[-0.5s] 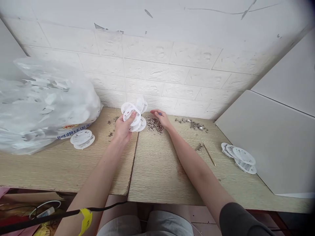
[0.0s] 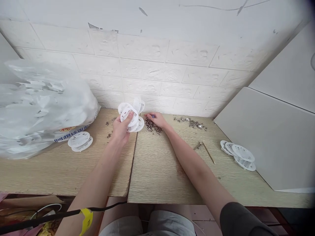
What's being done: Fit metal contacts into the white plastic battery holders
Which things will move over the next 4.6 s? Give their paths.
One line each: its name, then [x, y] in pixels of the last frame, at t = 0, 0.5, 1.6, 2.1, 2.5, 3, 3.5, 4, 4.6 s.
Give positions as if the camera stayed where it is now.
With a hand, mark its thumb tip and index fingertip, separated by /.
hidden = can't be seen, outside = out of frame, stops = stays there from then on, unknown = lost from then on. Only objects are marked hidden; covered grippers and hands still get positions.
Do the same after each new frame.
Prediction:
purple-handled screwdriver: [153, 116] hidden [158, 122] [157, 118] [145, 114] [173, 127] [168, 143] [179, 138] [173, 136]
round white battery holder: [130, 116] [130, 116] [133, 119] [131, 120] [147, 130] [149, 134] [147, 137] [149, 135] [150, 127]
round white battery holder: hidden hidden [143, 114] [143, 114] [141, 115] [164, 123] [160, 145] stops
round white battery holder: hidden hidden hidden [146, 133] [144, 140] [146, 144] [138, 148] [142, 160] [142, 160]
round white battery holder: hidden hidden hidden hidden [152, 122] [152, 124] [150, 126] [161, 131] [161, 131]
left hand: [135, 111]/[132, 111] [135, 112]/[132, 111] [139, 114]/[136, 114] [137, 114]/[134, 113] [154, 129]/[152, 129] [157, 134]/[156, 133] [153, 134]/[152, 134] [153, 132]/[153, 131] [155, 127]/[153, 124]

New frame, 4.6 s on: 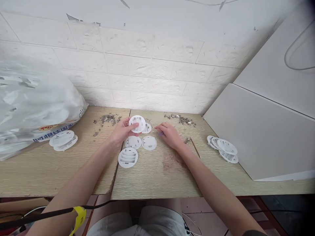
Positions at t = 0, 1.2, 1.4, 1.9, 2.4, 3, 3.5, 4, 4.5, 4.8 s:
purple-handled screwdriver: [161, 133] [155, 132] [155, 132] [155, 131] [160, 130] [158, 135] [163, 128] [175, 126] [167, 131] [166, 132]
round white battery holder: [137, 124] [139, 126] [139, 126] [140, 126] [143, 127] [142, 126] [140, 126] [145, 130] [149, 136] [152, 139]
round white battery holder: [146, 128] [146, 128] [146, 128] [146, 128] hidden hidden [146, 129] [141, 128] [136, 127] [133, 127]
left hand: [141, 124]/[140, 121] [144, 126]/[143, 124] [144, 126]/[143, 124] [145, 127]/[144, 125] [147, 131]/[144, 123] [144, 129]/[143, 121] [144, 127]/[142, 124] [146, 129]/[141, 126] [150, 132]/[149, 128] [153, 133]/[151, 133]
right hand: [158, 129]/[155, 131] [157, 132]/[152, 131] [155, 132]/[150, 129] [156, 130]/[153, 131] [158, 128]/[156, 129] [160, 134]/[153, 134] [159, 127]/[157, 127] [160, 123]/[161, 121] [154, 128]/[153, 127] [152, 130]/[152, 129]

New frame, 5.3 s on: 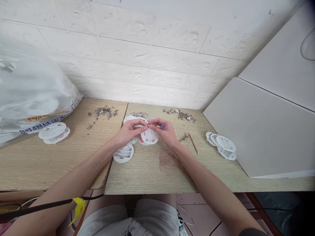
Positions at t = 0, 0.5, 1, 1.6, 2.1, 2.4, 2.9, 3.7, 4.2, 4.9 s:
purple-handled screwdriver: [163, 126] [161, 126] [157, 128] [156, 130] [156, 129] [155, 128] [150, 129] [151, 126] [152, 123] [154, 126]
left hand: [149, 128]/[148, 129] [150, 127]/[149, 125] [148, 126]/[148, 121] [148, 127]/[149, 121] [149, 129]/[149, 121] [149, 129]/[149, 122] [148, 129]/[146, 120] [146, 131]/[144, 119] [146, 130]/[143, 116] [148, 144]/[152, 122]
right hand: [149, 125]/[148, 125] [150, 124]/[150, 125] [150, 127]/[150, 128] [149, 126]/[149, 128] [148, 128]/[152, 130] [148, 129]/[149, 128] [148, 129]/[147, 129] [148, 129]/[148, 128] [147, 124]/[149, 126] [150, 128]/[150, 129]

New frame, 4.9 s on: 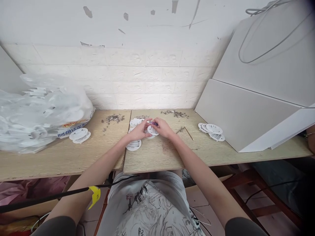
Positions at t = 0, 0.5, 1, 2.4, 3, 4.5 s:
left hand: [153, 136]/[153, 119] [153, 131]/[152, 118] [153, 129]/[152, 121] [151, 123]/[154, 120] [149, 121]/[153, 119] unknown

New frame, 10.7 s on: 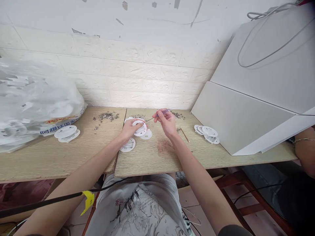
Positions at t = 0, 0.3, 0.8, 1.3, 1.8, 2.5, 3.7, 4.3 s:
purple-handled screwdriver: [160, 115] [161, 117] [162, 120] [162, 121] [162, 122] [163, 114] [160, 114] [158, 116]
right hand: [159, 110]/[158, 114] [149, 118]/[150, 118] [147, 123]/[147, 121] [147, 124]/[148, 123] [147, 126]/[146, 124] [148, 120]/[147, 121] [146, 122]/[145, 122] [144, 123]/[143, 126]

